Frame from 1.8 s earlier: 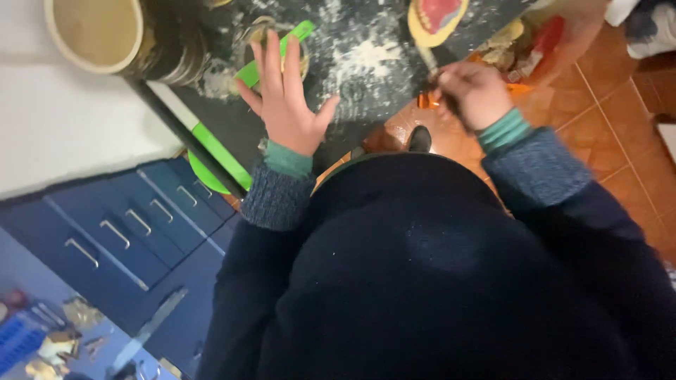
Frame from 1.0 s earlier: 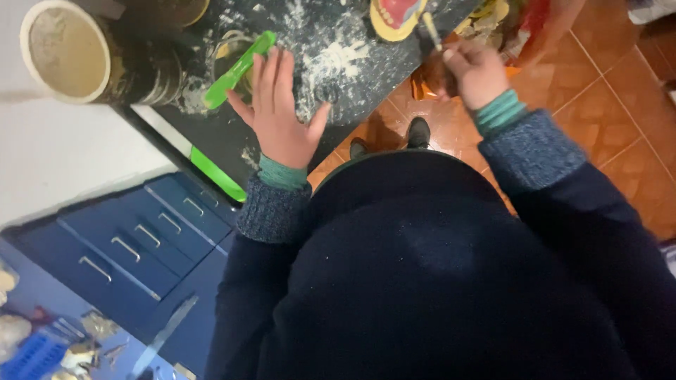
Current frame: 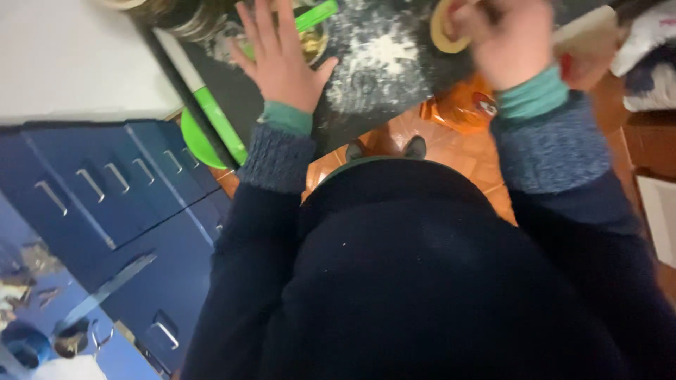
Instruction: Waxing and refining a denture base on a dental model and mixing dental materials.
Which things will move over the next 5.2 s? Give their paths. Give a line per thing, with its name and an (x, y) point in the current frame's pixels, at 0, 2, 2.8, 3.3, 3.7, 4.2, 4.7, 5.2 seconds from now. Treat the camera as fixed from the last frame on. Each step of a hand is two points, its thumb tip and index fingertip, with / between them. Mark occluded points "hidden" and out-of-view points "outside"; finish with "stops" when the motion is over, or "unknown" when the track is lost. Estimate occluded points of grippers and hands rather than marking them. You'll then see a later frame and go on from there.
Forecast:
pink wax denture on yellow plaster model in flask: (452, 23) hidden (463, 16) (463, 9) (461, 8) (462, 10) (474, 4) (488, 3)
thin metal wax knife: hidden (497, 73) (516, 4) outside outside outside outside (524, 1)
right hand: (466, 21)/(466, 22) (504, 64)/(480, 71) (486, 13)/(487, 5) (477, 19)/outside (477, 14)/outside (493, 3)/outside outside (540, 16)/(536, 1)

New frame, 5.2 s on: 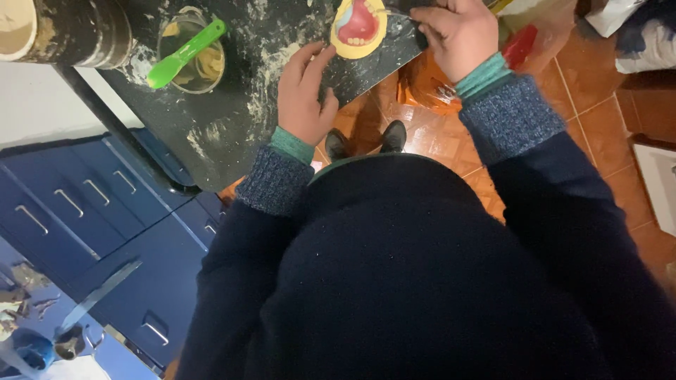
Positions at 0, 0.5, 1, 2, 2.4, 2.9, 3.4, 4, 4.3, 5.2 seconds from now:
pink wax denture on yellow plaster model in flask: (358, 26) (358, 26) (358, 26) (358, 26) (407, 6) (384, 26) (367, 32) (362, 36) (366, 34) (381, 32)
thin metal wax knife: (410, 16) (423, 40) (416, 51) (445, 43) (457, 39) (433, 22) (426, 1) (408, 23) (412, 34) (423, 53)
left hand: (325, 92)/(329, 49) (324, 94)/(329, 51) (310, 91)/(315, 48) (310, 48)/outside (405, 60)/outside (412, 124)/(343, 27) (354, 79)/(307, 9) (349, 70)/outside (356, 70)/outside (387, 71)/(346, 8)
right hand: (430, 29)/(420, 16) (437, 51)/(431, 39) (426, 64)/(423, 48) outside (468, 8)/(454, 16) outside (435, 13)/(431, 7) (431, 36)/(418, 22) (436, 42)/(424, 32) (436, 68)/(431, 54)

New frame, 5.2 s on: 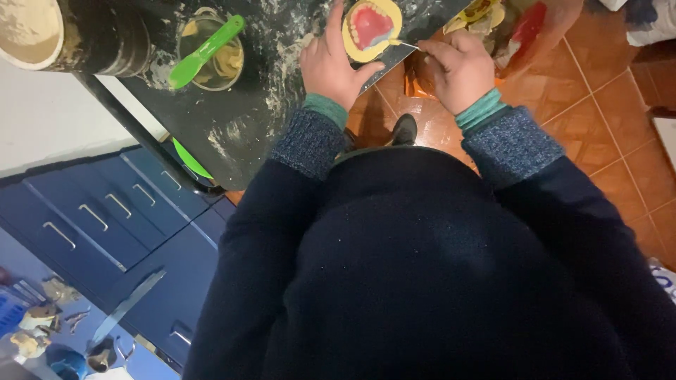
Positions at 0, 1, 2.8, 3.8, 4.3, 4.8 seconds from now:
pink wax denture on yellow plaster model in flask: (372, 27) outside (389, 9) outside outside outside
thin metal wax knife: (416, 46) (252, 18) hidden hidden hidden hidden
left hand: (381, 67)/(335, 5) (264, 36)/outside (389, 48)/outside outside outside outside
right hand: (431, 61)/(424, 47) (281, 31)/(265, 17) unknown

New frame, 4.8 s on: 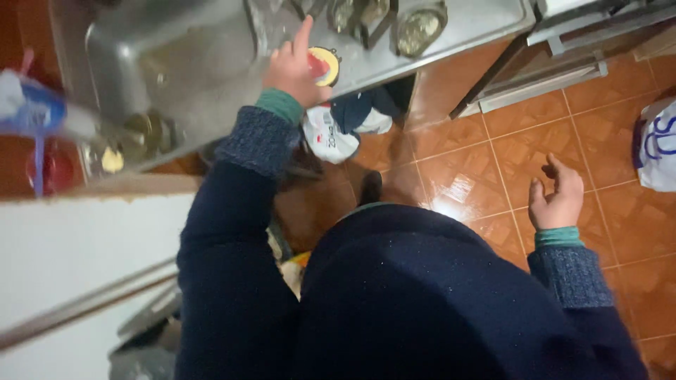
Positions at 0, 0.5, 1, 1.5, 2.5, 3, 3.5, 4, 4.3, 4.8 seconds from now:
pink wax denture on yellow plaster model in flask: (320, 66) (342, 52) (359, 56) (371, 53) (207, 13) (207, 13) hidden hidden hidden hidden
dark brass dental flask half: (165, 340) (165, 340) (165, 340) (165, 340) (165, 340) (165, 340) (165, 340) (165, 340) (165, 340) (186, 325)
left hand: (327, 93)/(307, 16) (341, 93)/(338, 25) (348, 98)/(366, 38) (352, 99)/(378, 42) (312, 174)/(297, 149) (318, 215)/(297, 197) (340, 347)/(315, 341) outside outside outside
right hand: (534, 183)/(547, 160) (533, 174)/(542, 155) (536, 194)/(544, 173) (546, 196)/(556, 176) (493, 99)/(492, 80) (459, 90)/(451, 72) (367, 174)/(352, 167) (276, 293)/(261, 293) (216, 282)/(191, 276) (231, 286)/(184, 271)

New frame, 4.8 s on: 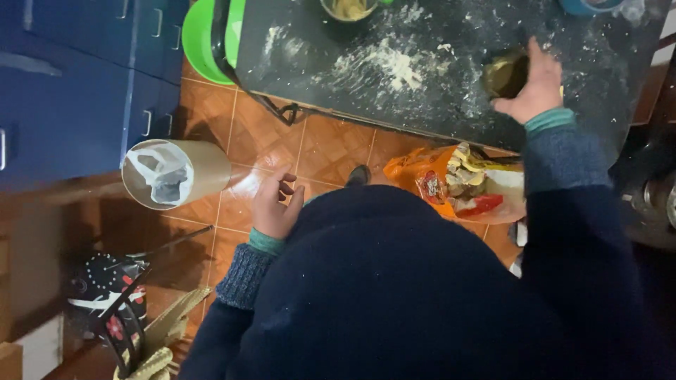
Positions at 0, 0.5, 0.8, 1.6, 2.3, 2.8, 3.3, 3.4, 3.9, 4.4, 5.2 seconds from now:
green plastic spatula: hidden (369, 12) (355, 44) (446, 118) (465, 108) (426, 113) (261, 66) (256, 72) (291, 66) (296, 99) (355, 94)
clear mixing cup with yellow plaster: (350, 6) (350, 6) (350, 6) (383, 127) (283, 92) stops
tall white-rimmed jar of plaster powder: hidden hidden hidden outside outside (270, 3) (258, 79) (255, 78) (264, 79) (267, 76) (279, 73)
dark brass dental flask half: (508, 75) (441, 96) (422, 104) (352, 134) stops
left hand: (301, 189)/(288, 166) (305, 178)/(298, 152) (304, 172)/(301, 143) (360, 114)/(367, 94) unknown
right hand: (492, 107)/(535, 42) (430, 131)/(450, 62) (397, 96)/(403, 41) (426, 161)/(416, 155) (450, 153)/(448, 138) (443, 149)/(446, 139) (271, 98)/(257, 75) (270, 99)/(253, 77) (278, 85)/(278, 70) (306, 95)/(301, 91) (392, 107)/(380, 104)

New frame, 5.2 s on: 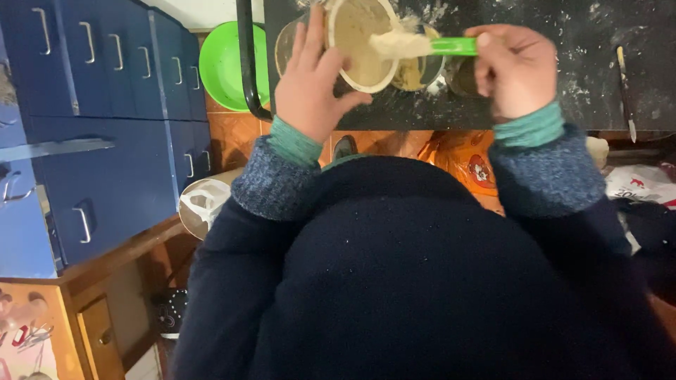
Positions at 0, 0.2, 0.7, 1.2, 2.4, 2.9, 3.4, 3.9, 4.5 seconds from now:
green plastic spatula: (428, 45) (467, 44) (461, 43) (370, 62) (474, 28) (466, 38) (374, 70) (382, 65) (453, 41)
tall white-rimmed jar of plaster powder: (354, 45) (354, 40) (351, 43) (354, 57) (355, 33) (353, 40) (351, 50) (353, 50) (341, 38)
left hand: (364, 99)/(341, 67) (363, 92)/(335, 62) (360, 99)/(335, 69) (365, 118)/(354, 89) (368, 87)/(339, 59) (363, 94)/(338, 65) (367, 112)/(355, 80) (367, 111)/(357, 77) (351, 95)/(323, 65)
right hand: (482, 40)/(467, 42) (519, 40)/(504, 37) (485, 68)/(479, 54) (381, 72)/(376, 55) (526, 23)/(514, 21) (493, 56)/(491, 45) (381, 71)/(375, 58) (414, 54)/(401, 54) (498, 40)/(488, 35)

